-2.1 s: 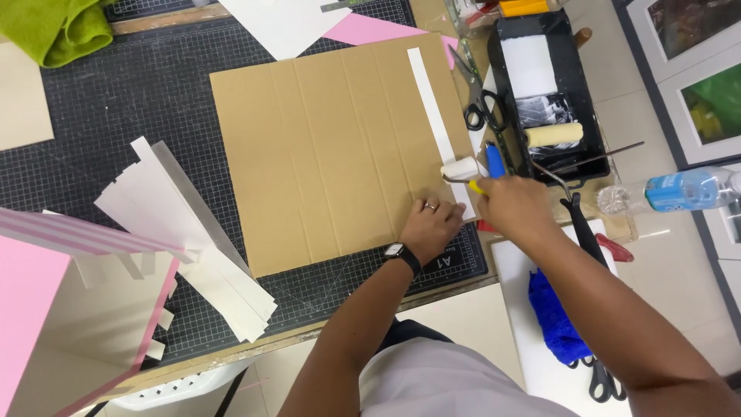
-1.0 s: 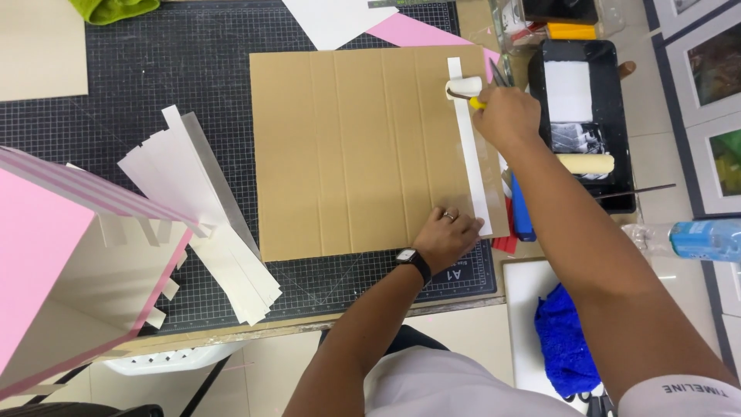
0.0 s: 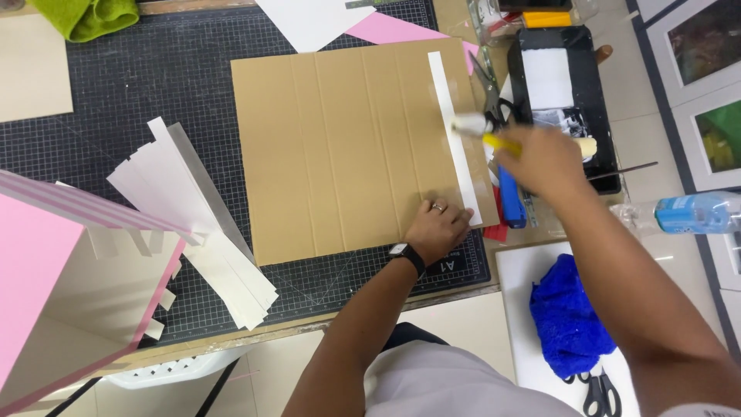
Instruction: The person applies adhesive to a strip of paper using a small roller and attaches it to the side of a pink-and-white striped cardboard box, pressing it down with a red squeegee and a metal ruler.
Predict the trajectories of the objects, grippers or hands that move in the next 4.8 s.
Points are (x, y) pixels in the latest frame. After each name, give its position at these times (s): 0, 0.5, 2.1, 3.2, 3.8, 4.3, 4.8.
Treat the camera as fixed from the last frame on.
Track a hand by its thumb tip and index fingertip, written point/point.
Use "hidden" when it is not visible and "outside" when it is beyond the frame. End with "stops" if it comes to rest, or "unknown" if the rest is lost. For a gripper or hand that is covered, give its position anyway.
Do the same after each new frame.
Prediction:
small roller with yellow handle: (487, 137) (484, 191) (603, 158) (588, 190) hidden hidden hidden
long white paper strip: (454, 139) (453, 140) (456, 145) (355, 80) outside outside outside
right hand: (496, 155)/(503, 144) (495, 206)/(489, 201) (600, 167)/(610, 151) (400, 211)/(400, 187) (172, 348)/(168, 337) outside outside

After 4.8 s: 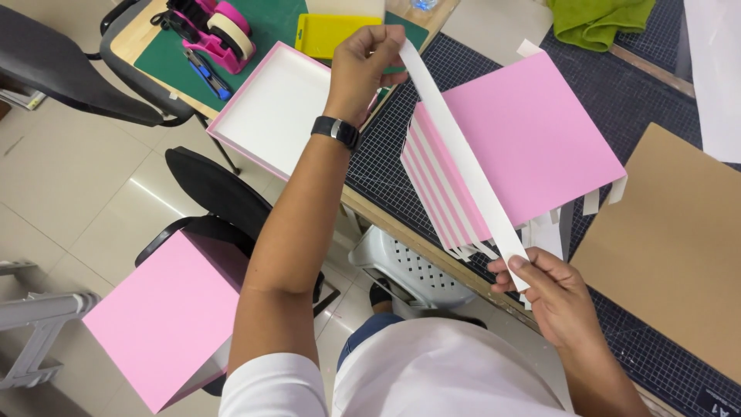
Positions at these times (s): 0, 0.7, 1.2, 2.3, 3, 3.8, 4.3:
left hand: (398, 37)/(404, 33) (407, 62)/(387, 28) (409, 65)/(400, 21) (412, 69)/(402, 30) stops
right hand: (516, 261)/(499, 264) (521, 261)/(508, 259) (517, 265)/(517, 266) (511, 263)/(508, 271) (514, 264)/(510, 273) (514, 264)/(507, 270) (513, 264)/(517, 276)

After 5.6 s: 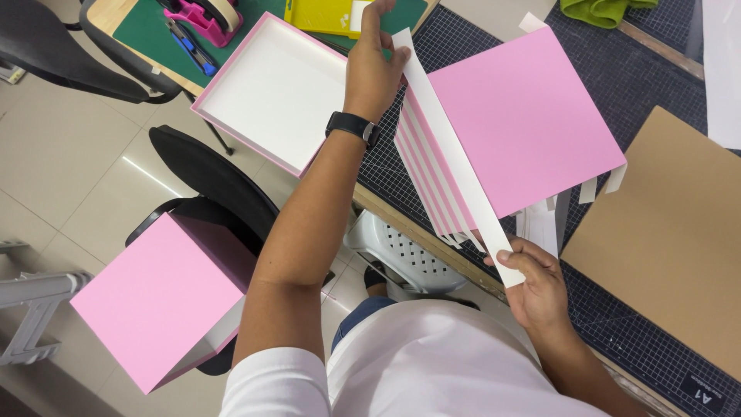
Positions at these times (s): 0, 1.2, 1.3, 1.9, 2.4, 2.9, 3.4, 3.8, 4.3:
left hand: (401, 51)/(389, 6) (401, 51)/(388, 3) (401, 51)/(389, 5) (401, 52)/(388, 6) (401, 55)/(386, 11) (392, 57)/(374, 17) (456, 182)/(480, 151) (454, 200)/(479, 160) (465, 244)/(495, 215)

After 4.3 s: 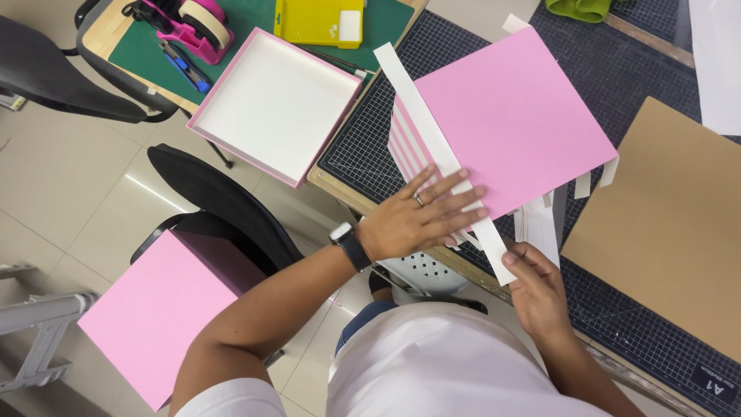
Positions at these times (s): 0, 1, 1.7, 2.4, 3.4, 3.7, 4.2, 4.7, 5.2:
long white paper strip: (445, 162) (447, 162) (444, 161) (455, 164) (418, 156) (419, 157) (431, 161) (448, 169) (448, 166)
red squeegee: hidden hidden hidden outside outside outside outside (592, 149) (419, 107)
left hand: (462, 246)/(489, 216) (430, 199)/(442, 146) (460, 278)/(484, 233) (487, 184)/(499, 139) (450, 168)/(454, 138) (454, 156)/(460, 138) (458, 167)/(467, 154) (476, 217)/(477, 181) (485, 236)/(482, 199)
right hand: (508, 257)/(499, 262) (525, 252)/(512, 264) (591, 252)/(568, 257) (600, 217)/(603, 213) outside outside outside (536, 166)/(532, 118) (429, 104)/(419, 82)

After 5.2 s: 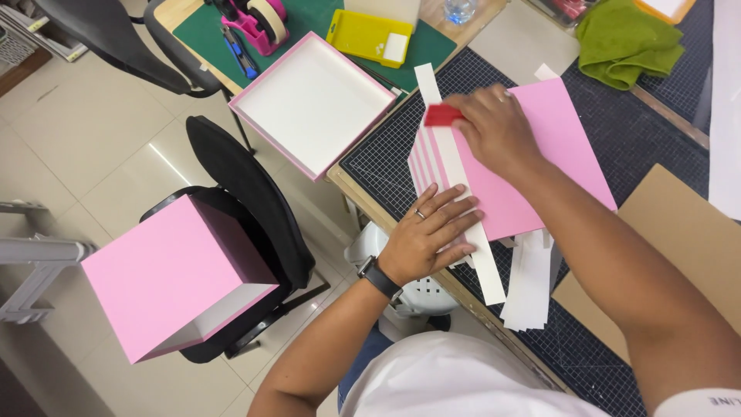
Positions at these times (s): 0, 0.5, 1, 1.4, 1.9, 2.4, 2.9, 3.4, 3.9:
red squeegee: (443, 116) (448, 141) (471, 137) (487, 149) (484, 123) (472, 103) (457, 95) (449, 97) (489, 158)
left hand: (480, 249)/(483, 215) (482, 249)/(486, 213) (484, 246)/(487, 215) (484, 245)/(488, 215) (483, 245)/(487, 214) (478, 242)/(484, 214) (478, 240)/(481, 208) (481, 239)/(484, 212) (422, 173)/(438, 148)
right hand: (452, 122)/(447, 101) (465, 145)/(462, 129) (481, 145)/(471, 116) (491, 159)/(479, 130) (487, 133)/(476, 104) (483, 110)/(468, 81) (469, 101)/(457, 70) (457, 101)/(450, 68) (495, 167)/(484, 136)

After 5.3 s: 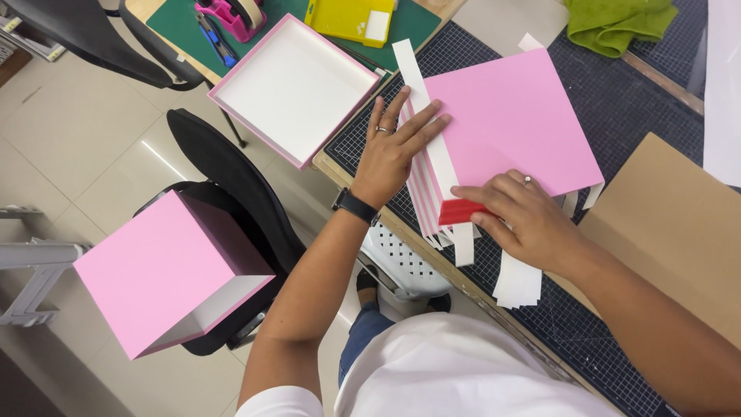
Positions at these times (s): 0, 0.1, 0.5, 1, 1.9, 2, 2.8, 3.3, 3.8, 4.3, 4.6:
red squeegee: (463, 212) (464, 203) (446, 173) (438, 175) (430, 149) (419, 113) (418, 109) (435, 91) (418, 87) (435, 176) (475, 192)
left hand: (422, 136)/(449, 114) (422, 136)/(450, 115) (423, 134)/(449, 115) (429, 141)/(447, 116) (436, 219)/(457, 204) (438, 220)/(457, 204) (427, 209)/(453, 204) (434, 210)/(455, 204) (426, 204)/(447, 193) (375, 150)/(407, 121) (423, 146)/(453, 134)
right hand: (477, 217)/(455, 193) (477, 208)/(457, 183) (464, 174)/(441, 161) (454, 176)/(424, 156) (447, 151)/(422, 137) (432, 118)/(414, 100) (427, 97)/(406, 91) (443, 98)/(421, 65) (424, 85)/(403, 63) (449, 185)/(427, 167) (485, 196)/(465, 176)

